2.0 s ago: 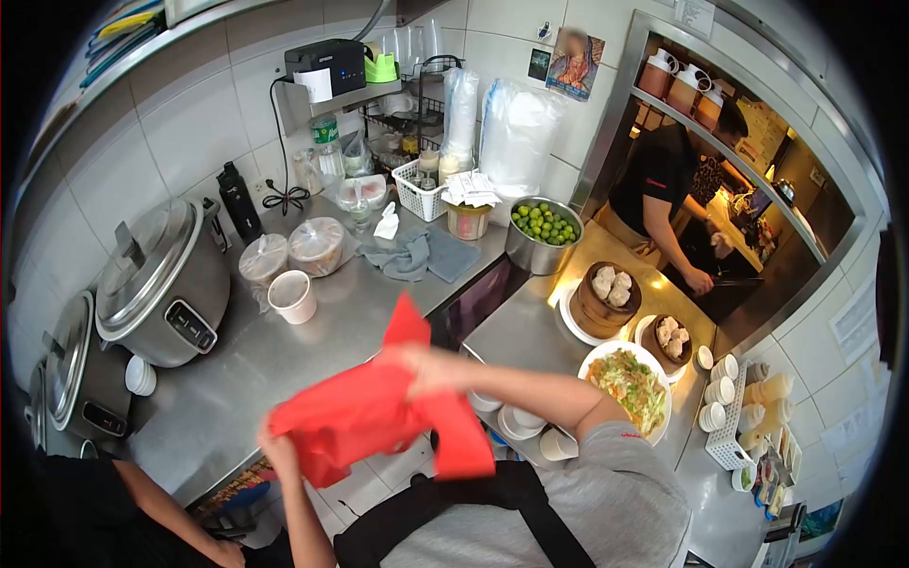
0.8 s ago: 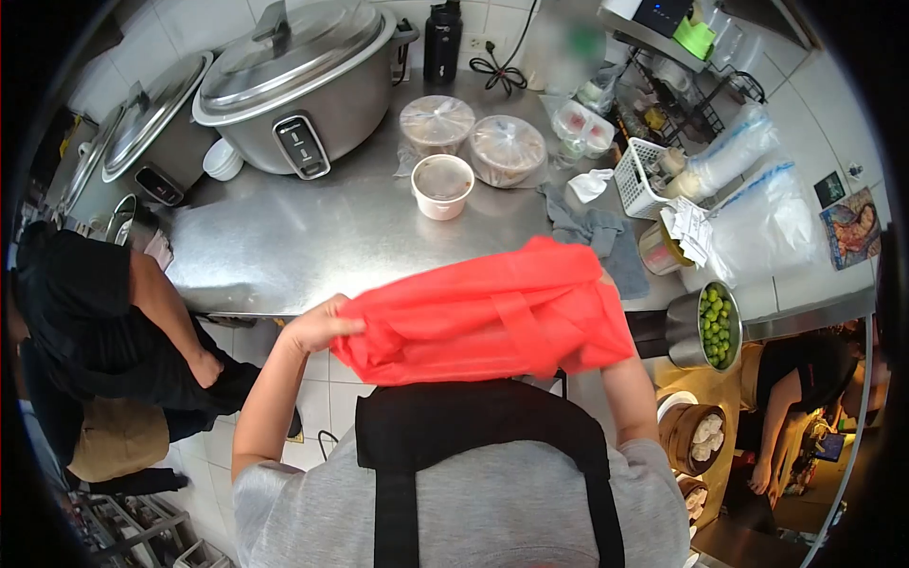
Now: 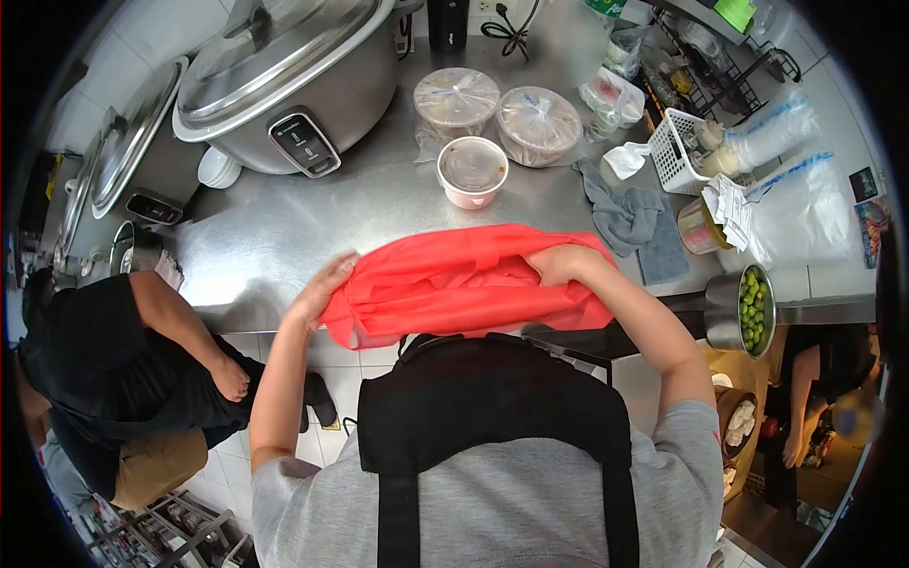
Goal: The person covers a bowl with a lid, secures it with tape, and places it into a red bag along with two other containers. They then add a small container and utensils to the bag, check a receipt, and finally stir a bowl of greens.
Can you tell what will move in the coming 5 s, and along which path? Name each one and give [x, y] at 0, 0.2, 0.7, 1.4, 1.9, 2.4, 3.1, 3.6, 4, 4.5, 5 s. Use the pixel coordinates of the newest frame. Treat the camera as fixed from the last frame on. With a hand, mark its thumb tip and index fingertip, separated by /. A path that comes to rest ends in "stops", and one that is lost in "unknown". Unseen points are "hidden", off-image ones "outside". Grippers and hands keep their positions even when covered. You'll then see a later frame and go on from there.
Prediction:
red bag: [466, 284] [465, 276] [447, 264] [452, 255] [446, 247] [449, 253] [483, 275] [416, 267] [435, 251] [399, 248] [402, 257]
wide food container in knotted clear plastic: [538, 124] [538, 124] [538, 124] [538, 124] [530, 125] [542, 125] [408, 244] [494, 244] [508, 244] stops
round food container in knotted clear plastic: [456, 104] [456, 104] [456, 104] [456, 104] [456, 104] [456, 104] [456, 104] [456, 104] [456, 104] [453, 102] [465, 77]
left hand: [348, 253]/[362, 244] [395, 239]/[404, 218] [422, 247]/[409, 202] [383, 297]/[417, 240] [359, 268]/[347, 243] [352, 263]/[334, 235] [348, 259]/[347, 219] [320, 285]/[330, 232] [343, 260]/[356, 214] [324, 284]/[327, 265] [305, 292]/[299, 275]
right hand: [533, 287]/[506, 246] [515, 276]/[484, 237] [501, 285]/[468, 241] [511, 219]/[494, 205] [540, 112]/[538, 101] [558, 101]/[554, 95] [407, 193]/[411, 178] [505, 222]/[503, 215] [503, 179]/[502, 168] [455, 90]/[453, 80] [472, 51]/[472, 47]

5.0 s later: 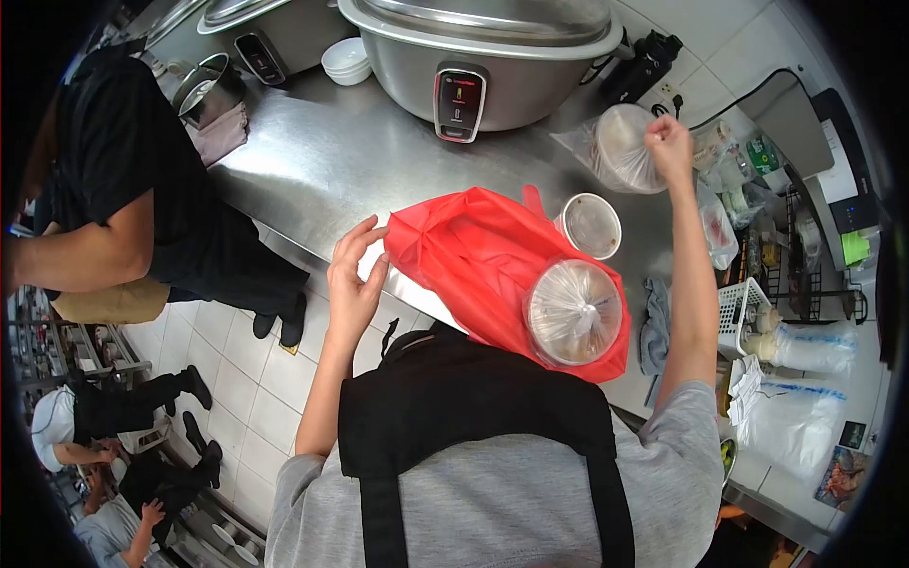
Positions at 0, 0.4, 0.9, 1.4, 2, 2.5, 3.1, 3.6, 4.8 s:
red bag: [497, 277] [511, 299] [516, 306] [534, 298] [534, 294] [547, 271] [552, 275] [552, 275] [563, 265]
wide food container in knotted clear plastic: [574, 312] [574, 312] [574, 312] [574, 312] [588, 299] [611, 273] stops
round food container in knotted clear plastic: [629, 149] [586, 193] [483, 267] [491, 278] [496, 263] [526, 228] [530, 235] stops
white lidded paper bowl: [589, 227] [589, 227] [589, 227] [589, 227] [589, 227] [589, 227] [624, 175] [544, 217] [534, 215]
small clear sauce cup: [690, 258] [690, 258] [690, 258] [690, 258] [690, 258] [690, 258] [690, 258] [690, 258] [549, 301]
left hand: [384, 249]/[389, 229] [443, 238]/[452, 217] [430, 253]/[456, 225] [429, 237]/[468, 211] [531, 309]/[579, 245] [567, 272]/[607, 216] [471, 213]/[466, 169] [521, 237]/[525, 182] [531, 340]/[534, 335]
right hand: [650, 133]/[652, 129] [628, 158]/[632, 150] [499, 251]/[499, 241] [506, 275]/[508, 253] [563, 333]/[579, 298] [646, 184]/[653, 185] [651, 156]/[644, 153] [646, 177]/[645, 175] [561, 319]/[561, 288]

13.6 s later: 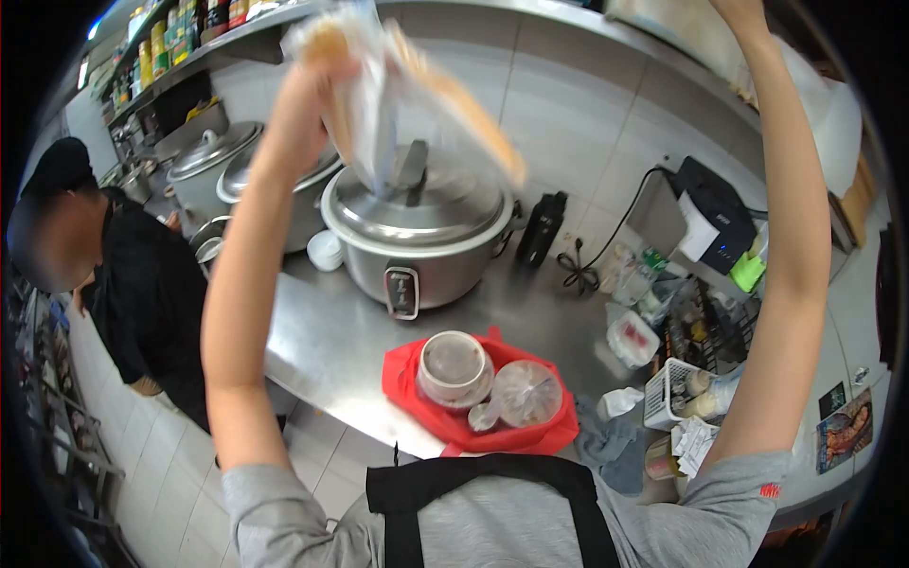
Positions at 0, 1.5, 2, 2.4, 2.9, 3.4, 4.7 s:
red bag: [477, 398] [492, 403] [485, 393] [484, 390] [490, 398] [505, 382] [504, 386]
plastic-wrapped utensils: [384, 92] [531, 331] [518, 341] [509, 347] stops
left hand: [353, 60]/[376, 47] [492, 339]/[490, 343] [472, 331]/[486, 338] [442, 314]/[460, 307] [403, 360]/[402, 360] [382, 310]/[395, 298] [413, 314]/[435, 308]

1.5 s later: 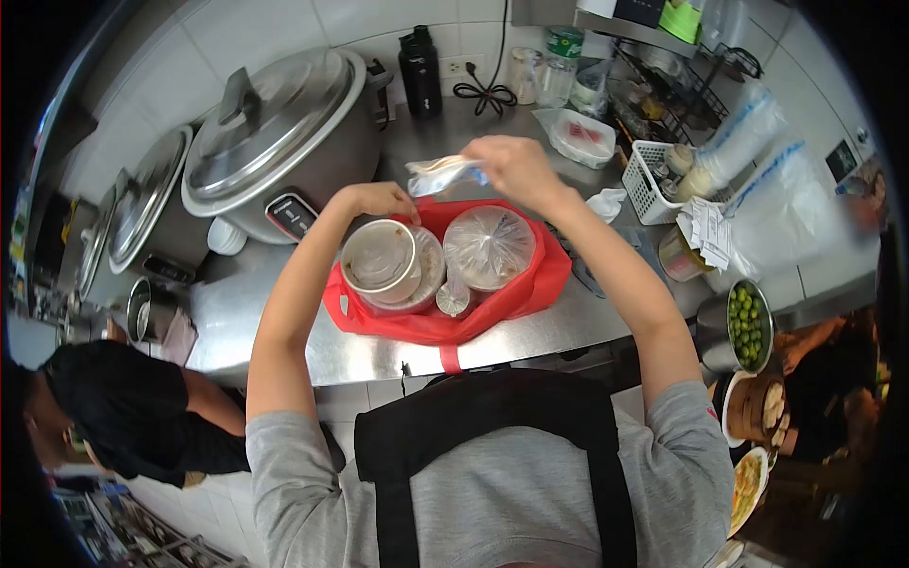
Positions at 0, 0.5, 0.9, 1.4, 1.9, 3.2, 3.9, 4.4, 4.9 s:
red bag: [447, 281] [438, 273] [429, 271] [448, 274] [447, 247] [425, 259] hidden hidden outside
wide food container in knotted clear plastic: [489, 247] [489, 247] [489, 247] [489, 247] [489, 247] [463, 260] hidden hidden hidden
plastic-wrapped utensils: [446, 175] [442, 194] [440, 207] [440, 207] [440, 207] [443, 212] hidden hidden hidden
left hand: [415, 209]/[416, 215] [392, 214]/[413, 212] [335, 216]/[352, 197] [350, 285]/[351, 285] [273, 256]/[285, 234] [284, 241]/[313, 217] unknown
right hand: [480, 162]/[473, 150] [419, 214]/[422, 210] [577, 172]/[587, 159] [550, 252]/[547, 254] [834, 156]/[838, 154] [497, 240]/[502, 207] unknown

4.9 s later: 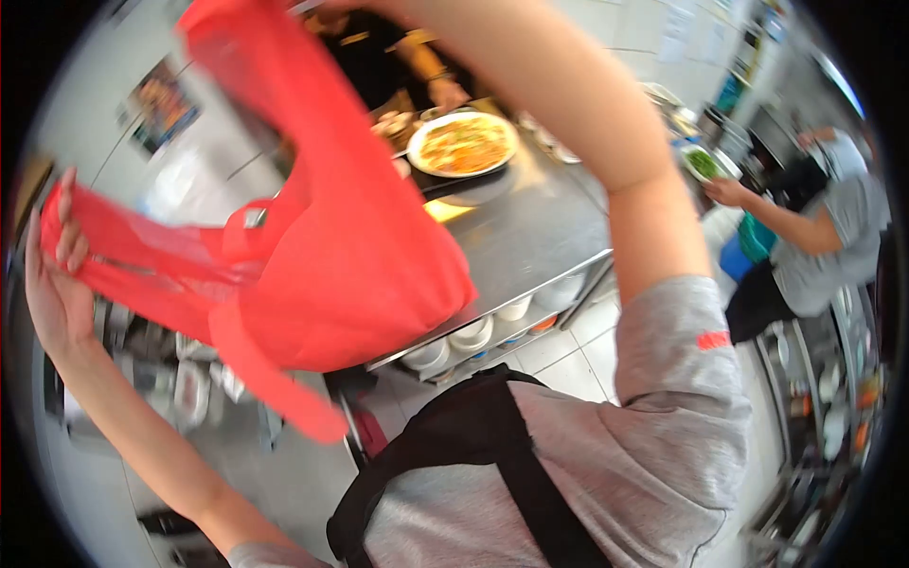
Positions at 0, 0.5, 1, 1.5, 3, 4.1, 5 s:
red bag: [334, 256] [390, 190] [352, 249] [376, 260] stops
white bowl of green chilies: [703, 165] [703, 165] [703, 165] [703, 165] [587, 196] [579, 208] [576, 200]
thin red strip: hidden hidden hidden [285, 356] [285, 356] [285, 356] [245, 416]
left hand: [44, 216]/[63, 177] [208, 94]/[216, 75] [222, 263]/[215, 263] [294, 360]/[246, 365] [607, 209]/[604, 207] [411, 406]/[399, 411] [264, 443]/[257, 442]
right hand: outside [281, 75]/[261, 51] [447, 188]/[429, 158] [707, 183]/[707, 191] [605, 220]/[597, 214] [603, 210]/[593, 203] [605, 208]/[596, 205]

